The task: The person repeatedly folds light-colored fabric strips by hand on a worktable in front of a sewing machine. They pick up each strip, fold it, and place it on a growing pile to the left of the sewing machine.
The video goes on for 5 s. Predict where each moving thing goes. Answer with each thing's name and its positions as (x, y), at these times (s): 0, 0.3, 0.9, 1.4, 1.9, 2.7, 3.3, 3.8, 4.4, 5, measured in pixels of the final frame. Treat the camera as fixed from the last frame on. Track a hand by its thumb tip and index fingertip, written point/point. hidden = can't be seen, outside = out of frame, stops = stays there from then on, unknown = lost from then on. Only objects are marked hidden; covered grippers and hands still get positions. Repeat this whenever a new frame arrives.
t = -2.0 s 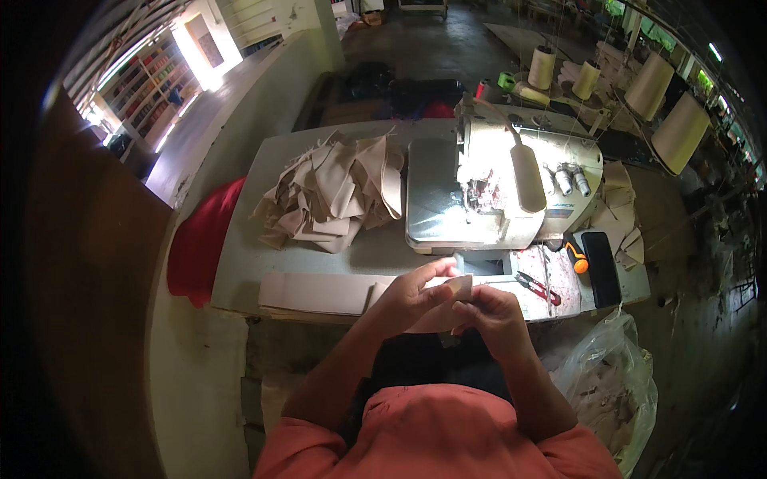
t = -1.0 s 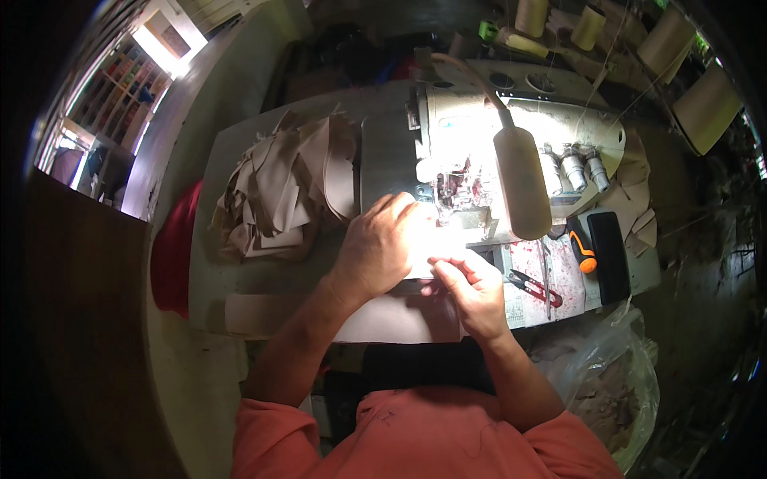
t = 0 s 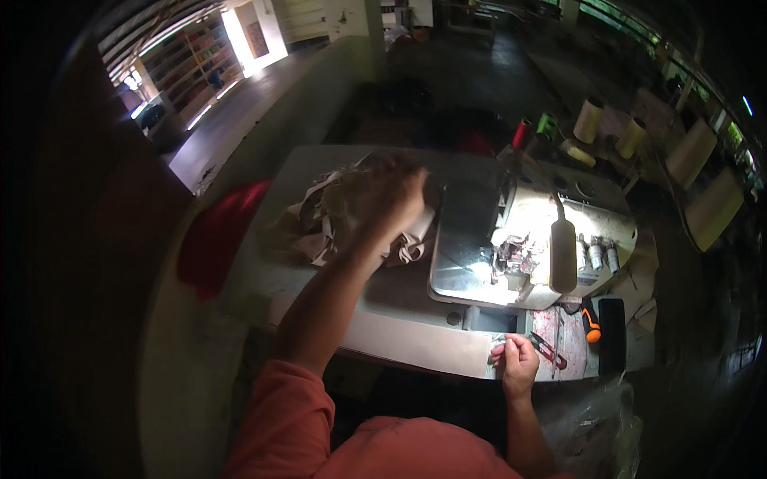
beige fabric strip: (417, 216) (399, 220) (400, 229) (400, 229) (400, 229) (400, 229) (400, 229) (400, 229) hidden hidden
beige fabric strip: (401, 342) (401, 342) (401, 342) (375, 336) (380, 340) (447, 356) (465, 299) (459, 272) (405, 207) (399, 230)
left hand: (421, 188)/(426, 179) (396, 213)/(396, 194) (472, 351)/(468, 348) (420, 381)/(440, 381) (351, 323)/(343, 288) (462, 338)/(458, 339) (472, 290)/(479, 278) (467, 275)/(473, 260) (399, 176)/(405, 163) (463, 356)/(459, 351)
right hand: (509, 343)/(505, 338) (507, 343)/(502, 338) (520, 339)/(513, 334) (473, 346)/(465, 342) (474, 342)/(462, 342) (466, 371)/(460, 364) (482, 322)/(479, 310) (483, 310)/(477, 298) unknown

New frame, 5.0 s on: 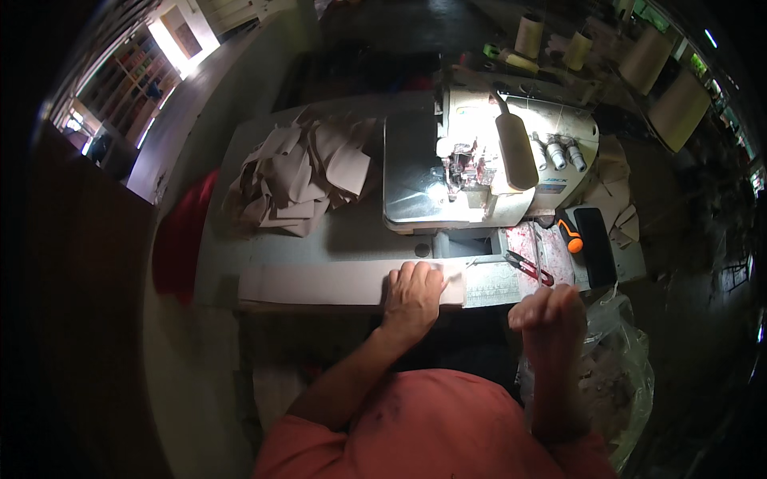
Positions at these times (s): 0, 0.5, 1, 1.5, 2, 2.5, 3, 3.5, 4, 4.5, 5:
beige fabric strip: (350, 284) (356, 281) (391, 275) (422, 294) (436, 235) (434, 217) (398, 165) (347, 170) stops
beige fabric strip: hidden hidden (383, 280) (383, 280) (383, 280) (383, 280) (383, 280) (383, 280) (356, 278) (369, 291) (427, 296)
left hand: (441, 286)/(436, 282) (441, 326)/(441, 312) (387, 283)/(366, 236) (440, 269)/(440, 260) (437, 214)/(436, 207) (436, 204)/(440, 193) (415, 171)/(423, 157) (442, 281)/(438, 278) (432, 308)/(426, 306) (350, 295)/(340, 268) (441, 269)/(441, 246)
right hand: (578, 290)/(548, 314) (451, 265)/(449, 269) (434, 256)/(418, 264) (443, 286)/(438, 280) (450, 248)/(447, 241) (452, 236)/(447, 226) (480, 252)/(472, 243) (497, 276)/(488, 268) (446, 273)/(446, 274) (443, 266)/(427, 271) (448, 292)/(443, 286)

